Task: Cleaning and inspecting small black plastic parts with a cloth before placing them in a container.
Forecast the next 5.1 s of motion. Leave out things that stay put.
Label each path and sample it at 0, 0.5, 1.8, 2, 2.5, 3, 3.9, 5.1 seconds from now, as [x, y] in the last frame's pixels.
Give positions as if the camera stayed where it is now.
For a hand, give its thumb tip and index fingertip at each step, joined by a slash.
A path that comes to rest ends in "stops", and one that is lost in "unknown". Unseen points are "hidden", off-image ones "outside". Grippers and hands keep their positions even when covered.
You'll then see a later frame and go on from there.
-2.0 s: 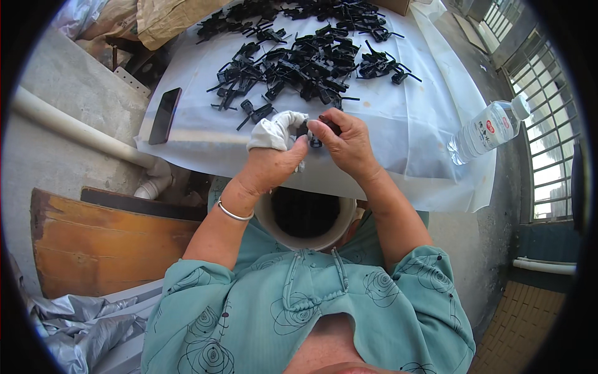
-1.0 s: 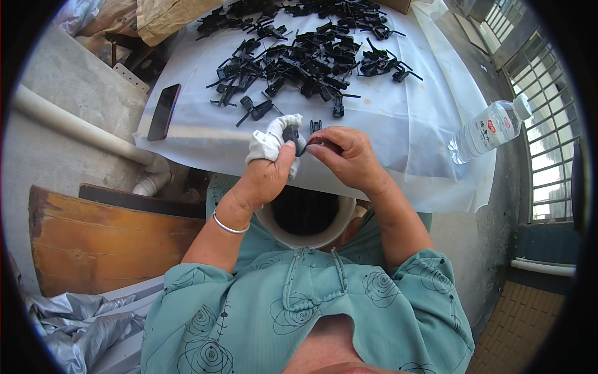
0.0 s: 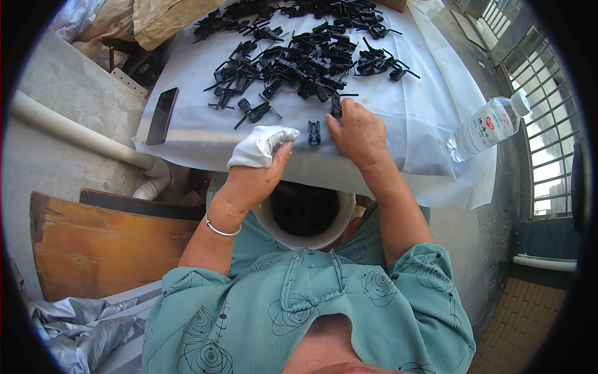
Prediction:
small trimming knife: [332, 146] [336, 147] hidden hidden [323, 166] hidden hidden [313, 159]
black plastic part: [335, 107] [320, 145] [304, 168] [305, 169] [287, 160] [299, 175] hidden [284, 186]
left hand: [286, 145]/[291, 133] [304, 138]/[310, 121] [302, 172]/[300, 154] [300, 172]/[301, 153] [289, 159]/[289, 138] [298, 177]/[303, 161] [298, 223]/[303, 220] [288, 183]/[282, 162]
right hand: [332, 117]/[345, 113] [332, 153]/[341, 145] [307, 168]/[312, 177] [304, 162]/[307, 175] [312, 172]/[315, 168] [305, 171]/[310, 177] [301, 177]/[315, 183] [293, 173]/[302, 159]

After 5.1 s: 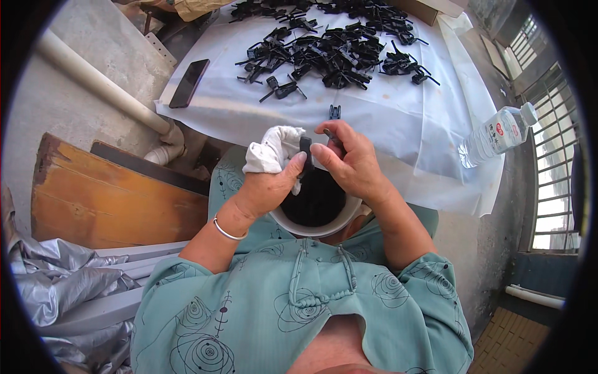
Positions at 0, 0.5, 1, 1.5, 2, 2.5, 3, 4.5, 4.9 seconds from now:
small trimming knife: [333, 139] [338, 145] [337, 146] [336, 147] [336, 148] hidden hidden [353, 140] [352, 140]
left hand: [306, 157]/[303, 137] [316, 154]/[316, 135] [310, 154]/[310, 134] [311, 158]/[310, 136] [304, 143]/[310, 124] [312, 152]/[316, 133] [272, 105]/[264, 93] [339, 129]/[335, 110] [338, 137]/[341, 124]
right hand: [312, 149]/[322, 138] [324, 145]/[335, 144] [321, 145]/[327, 155] [311, 144]/[313, 161] [323, 150]/[324, 146] [317, 148]/[322, 158] [340, 122]/[356, 121] [348, 133]/[354, 142] [349, 124]/[357, 130]

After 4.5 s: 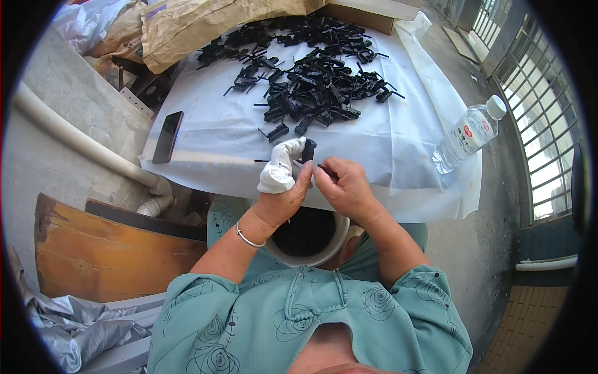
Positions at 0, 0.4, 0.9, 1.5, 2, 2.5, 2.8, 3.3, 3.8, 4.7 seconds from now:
small trimming knife: [327, 171] [326, 171] [324, 171] [322, 172] [315, 173] [309, 175] [308, 177] [307, 180] [306, 183] hidden
black plastic part: [308, 151] [309, 161] [302, 171] [299, 169] [287, 187] hidden hidden hidden hidden hidden
black plastic part: [255, 137] [255, 137] [255, 137] [255, 137] [255, 137] [280, 156] [276, 163] [292, 173] [275, 166] [276, 179]
left hand: [311, 164]/[304, 146] [310, 172]/[312, 159] [307, 173]/[304, 157] [300, 179]/[308, 165] [292, 196]/[295, 182] [255, 169]/[261, 167] [276, 166]/[278, 156] [295, 182]/[292, 166] [281, 172]/[280, 154] [283, 188]/[282, 171]
right hand: [320, 165]/[328, 173] [319, 159]/[328, 162] [310, 166]/[314, 173] [306, 176]/[310, 176] [294, 190]/[298, 196] [295, 172]/[300, 168] [289, 187]/[295, 180] [298, 173]/[303, 182] [299, 180]/[302, 181] [281, 178]/[288, 186]

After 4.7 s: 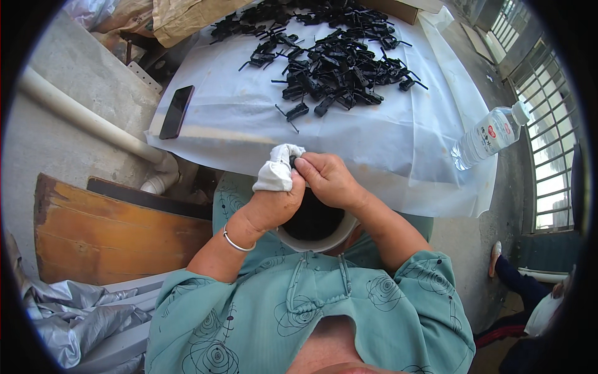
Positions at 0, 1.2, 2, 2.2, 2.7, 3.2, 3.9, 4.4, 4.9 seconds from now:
small trimming knife: hidden hidden [334, 140] hidden hidden hidden hidden hidden [330, 157]
black plastic part: [297, 111] [317, 141] [308, 142] [305, 143] [292, 148] hidden hidden hidden hidden
black plastic part: [323, 107] [323, 107] [323, 107] [323, 107] [323, 107] [323, 107] [321, 138] [308, 149] [298, 134]
left hand: [298, 172]/[299, 153] [314, 148]/[317, 131] [312, 151]/[320, 136] [310, 150]/[315, 136] [295, 158]/[301, 144] [298, 167]/[300, 148] [315, 149]/[321, 134] [309, 158]/[311, 143] [302, 140]/[302, 126]
right hand: [297, 160]/[303, 169] [319, 140]/[320, 154] [320, 146]/[323, 145] [319, 146]/[320, 154] [301, 149]/[305, 162] [330, 121]/[336, 125] [319, 145]/[338, 142] [312, 154]/[316, 162] [322, 157]/[323, 155]

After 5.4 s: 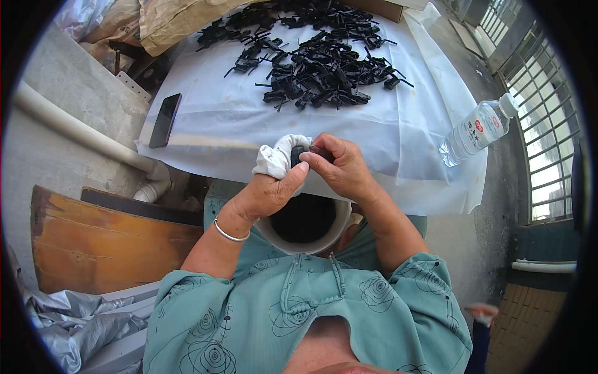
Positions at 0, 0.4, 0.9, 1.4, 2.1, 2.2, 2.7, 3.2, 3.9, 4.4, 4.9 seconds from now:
black plastic part: hidden hidden [350, 103] [308, 183] [316, 163] [308, 151] [307, 146] [309, 146] [286, 138] [298, 150] hidden
left hand: [302, 164]/[309, 146] [301, 161]/[306, 143] [305, 170]/[307, 154] [288, 149]/[289, 144] [311, 171]/[317, 142] [305, 163]/[305, 140] [306, 159]/[309, 142] [310, 158]/[310, 137] [293, 145]/[295, 126] [299, 158]/[306, 143] [294, 162]/[295, 142]
right hand: [303, 157]/[312, 157] [302, 157]/[307, 164] [356, 107]/[363, 100] [330, 133]/[342, 123] [318, 169]/[315, 151] [322, 165]/[318, 147] [311, 147]/[320, 150] [312, 149]/[318, 160] [311, 161]/[312, 155] [305, 156]/[312, 163] [325, 113]/[336, 119]

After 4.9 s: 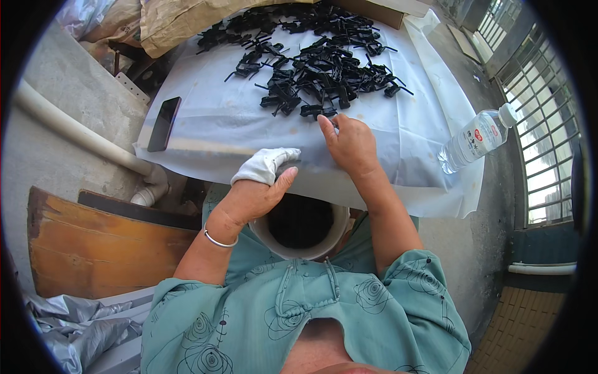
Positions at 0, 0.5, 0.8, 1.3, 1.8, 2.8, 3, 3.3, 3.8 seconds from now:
small trimming knife: hidden hidden [308, 155] [320, 148] hidden hidden hidden hidden hidden
black plastic part: [310, 110] [289, 127] [273, 142] [298, 152] [295, 157] [298, 155] [296, 157] hidden hidden
black plastic part: [326, 112] [326, 112] [326, 112] [326, 112] [326, 112] [326, 112] [326, 112] [320, 119] [313, 159]
left hand: [294, 169]/[294, 149] [270, 136]/[274, 136] [259, 135]/[263, 133] [300, 159]/[303, 147] [296, 164]/[295, 146] [301, 162]/[303, 147] [301, 165]/[303, 150] [297, 164]/[295, 147] [306, 160]/[307, 147]
right hand: [324, 120]/[335, 126] [306, 137]/[308, 131] [296, 157]/[296, 151] [307, 143]/[312, 153] [297, 154]/[301, 165] [301, 156]/[307, 164] [302, 159]/[308, 168] [334, 124]/[343, 128] [307, 148]/[322, 149]

